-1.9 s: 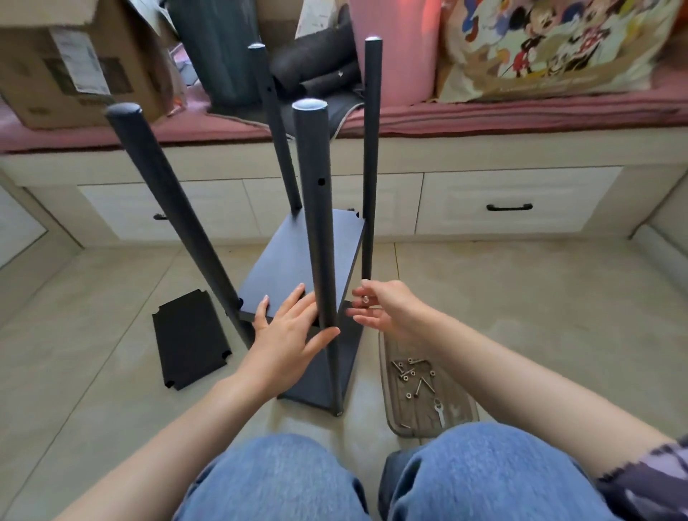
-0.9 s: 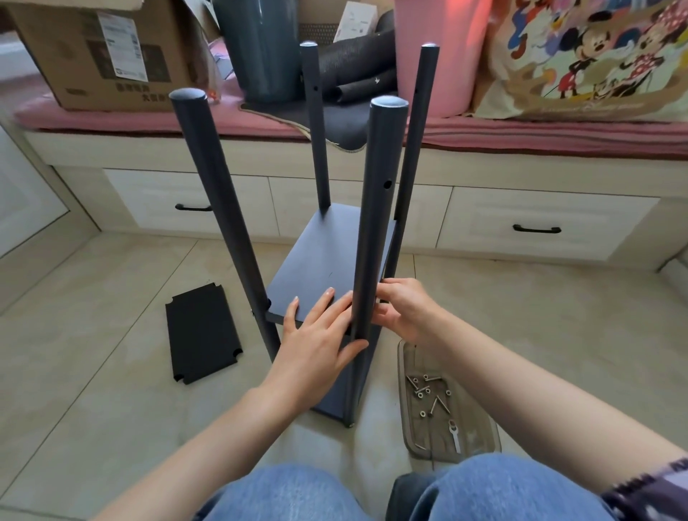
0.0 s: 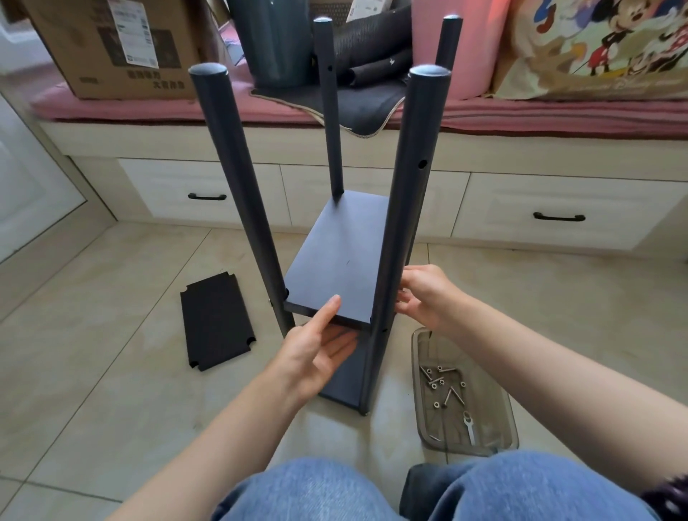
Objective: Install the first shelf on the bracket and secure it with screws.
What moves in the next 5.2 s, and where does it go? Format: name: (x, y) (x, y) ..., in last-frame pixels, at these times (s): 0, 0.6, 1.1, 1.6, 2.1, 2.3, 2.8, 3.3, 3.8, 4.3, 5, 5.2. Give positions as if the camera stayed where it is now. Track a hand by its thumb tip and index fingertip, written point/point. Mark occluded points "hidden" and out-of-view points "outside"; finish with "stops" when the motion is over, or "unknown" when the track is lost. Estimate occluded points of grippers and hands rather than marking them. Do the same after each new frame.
long silver screw: hidden hidden hidden (417, 327) (409, 340) (409, 339) (406, 338) (405, 335) (401, 333) stops
left hand: (344, 301)/(349, 304) (362, 299)/(365, 293) (362, 299)/(365, 293) (367, 296)/(370, 290) (365, 295)/(366, 289) stops
right hand: (385, 278)/(381, 278) (383, 292)/(379, 279) (381, 291)/(379, 277) (424, 339)/(426, 332) (420, 351)/(410, 341) (419, 348)/(410, 340) (414, 351)/(421, 348) (410, 341)/(423, 343) (403, 341)/(416, 334) (403, 342)/(409, 340) (399, 337)/(405, 335) (397, 335)/(408, 331)

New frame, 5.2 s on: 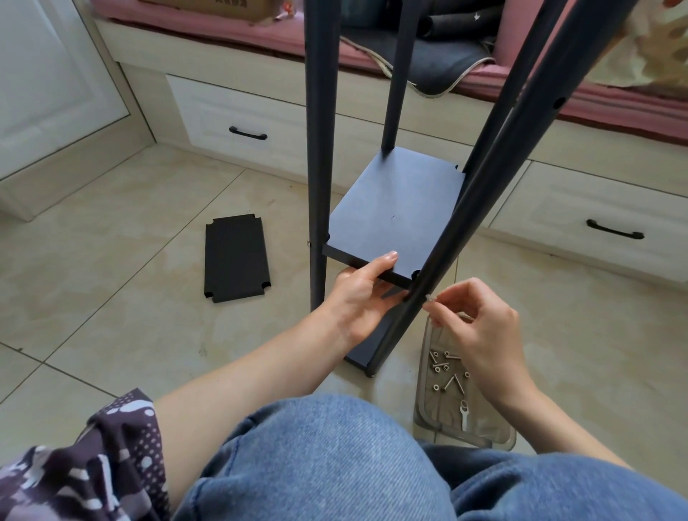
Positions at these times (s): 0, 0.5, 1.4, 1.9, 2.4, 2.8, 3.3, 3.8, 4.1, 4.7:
left hand: (398, 258)/(399, 251) (398, 257)/(399, 250) (399, 256)/(392, 247) (405, 259)/(398, 251) (401, 262)/(397, 261) (396, 265)/(396, 258) (392, 269)/(391, 261) (381, 290)/(367, 265) (427, 295)/(420, 238) (420, 292)/(423, 232)
right hand: (426, 305)/(438, 304) (423, 297)/(433, 287) (427, 301)/(433, 292) (427, 297)/(432, 285) (421, 294)/(429, 279) (417, 293)/(415, 243) (409, 297)/(403, 269) (407, 294)/(405, 271) (416, 289)/(404, 271) (410, 231)/(398, 241)

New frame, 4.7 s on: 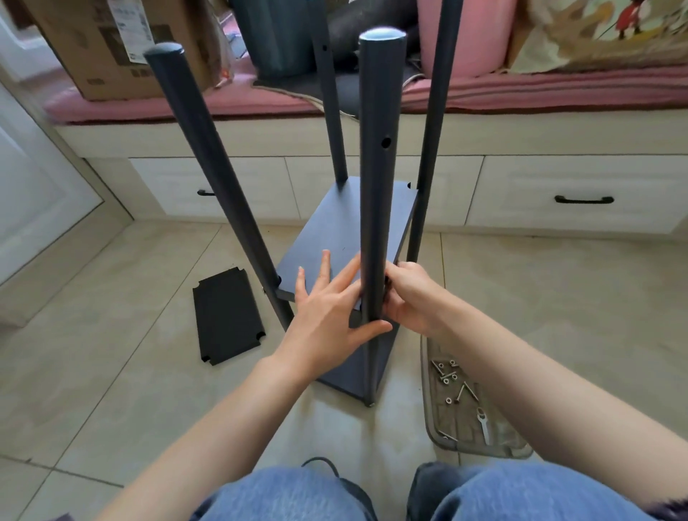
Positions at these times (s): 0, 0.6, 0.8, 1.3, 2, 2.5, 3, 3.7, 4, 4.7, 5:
black four-post shelf rack: (344, 236) (342, 240) (351, 239) (355, 241) (363, 240) (359, 242) (348, 240) (340, 233) (344, 238) (330, 239) (287, 243)
small silver nut: hidden hidden hidden hidden hidden hidden (402, 265) (392, 260) (394, 276) hidden hidden
left hand: (390, 318)/(379, 259) (389, 317)/(373, 269) (391, 317)/(372, 278) (391, 314)/(371, 271) (389, 314)/(373, 270) (395, 313)/(375, 269) (392, 315)/(372, 266) (388, 316)/(380, 253) (387, 319)/(379, 262) (370, 310)/(362, 263) (320, 305)/(308, 260)
right hand: (370, 259)/(364, 270) (395, 277)/(381, 291) (450, 323)/(442, 323) (457, 395)/(454, 393) (452, 392)/(449, 387) (438, 350)/(436, 343) (404, 259)/(387, 270) (397, 252)/(384, 267) (396, 271)/(382, 285) (382, 258)/(369, 275) (331, 252)/(323, 269)

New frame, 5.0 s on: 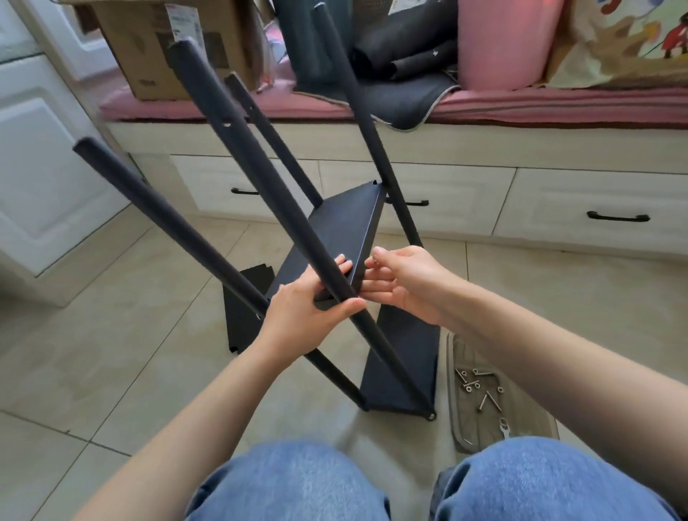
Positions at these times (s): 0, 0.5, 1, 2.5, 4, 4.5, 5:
black four-post shelf rack: (333, 242) (260, 294) (232, 331) (243, 341) stops
left hand: (366, 302)/(351, 259) (275, 349)/(261, 315) (242, 387)/(232, 359) (235, 405)/(235, 391) (238, 419)/(244, 376) stops
right hand: (373, 252)/(364, 268) (279, 296)/(275, 314) (241, 336)/(241, 355) (253, 391)/(248, 390) (249, 396)/(246, 395) (254, 396)/(247, 397) (240, 400)/(240, 398)

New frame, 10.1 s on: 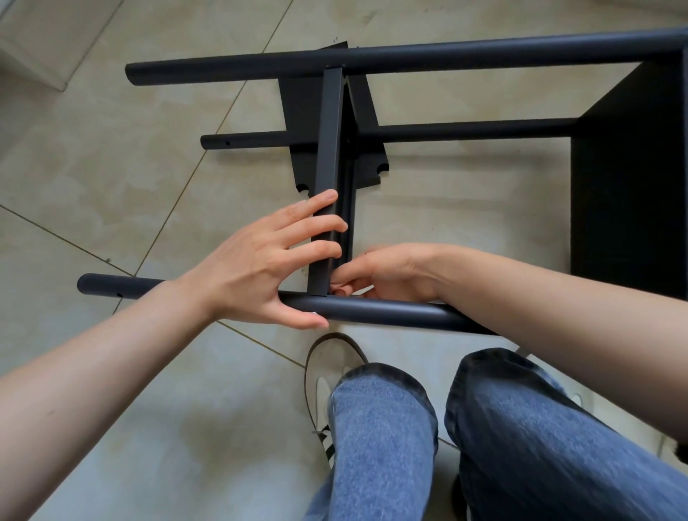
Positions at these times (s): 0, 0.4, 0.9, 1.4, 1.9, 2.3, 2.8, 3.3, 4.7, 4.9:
black four-post shelf rack: (335, 179) (335, 180) (335, 179) (335, 180) (337, 183) (335, 199) (332, 195) (342, 168) hidden hidden
long silver screw: hidden hidden hidden hidden hidden (314, 312) (313, 314) (319, 276) hidden hidden
left hand: (337, 312)/(332, 250) (337, 312)/(333, 250) (337, 311)/(332, 251) (337, 311)/(333, 249) (329, 317)/(342, 234) (296, 306)/(269, 263) (263, 288)/(265, 294) (264, 243)/(238, 234) unknown
right hand: (330, 289)/(337, 291) (328, 288)/(335, 290) (327, 289)/(335, 295) (331, 287)/(332, 293) (354, 287)/(366, 300) (399, 316)/(370, 295) (398, 311)/(379, 294) (413, 277)/(385, 267) outside outside

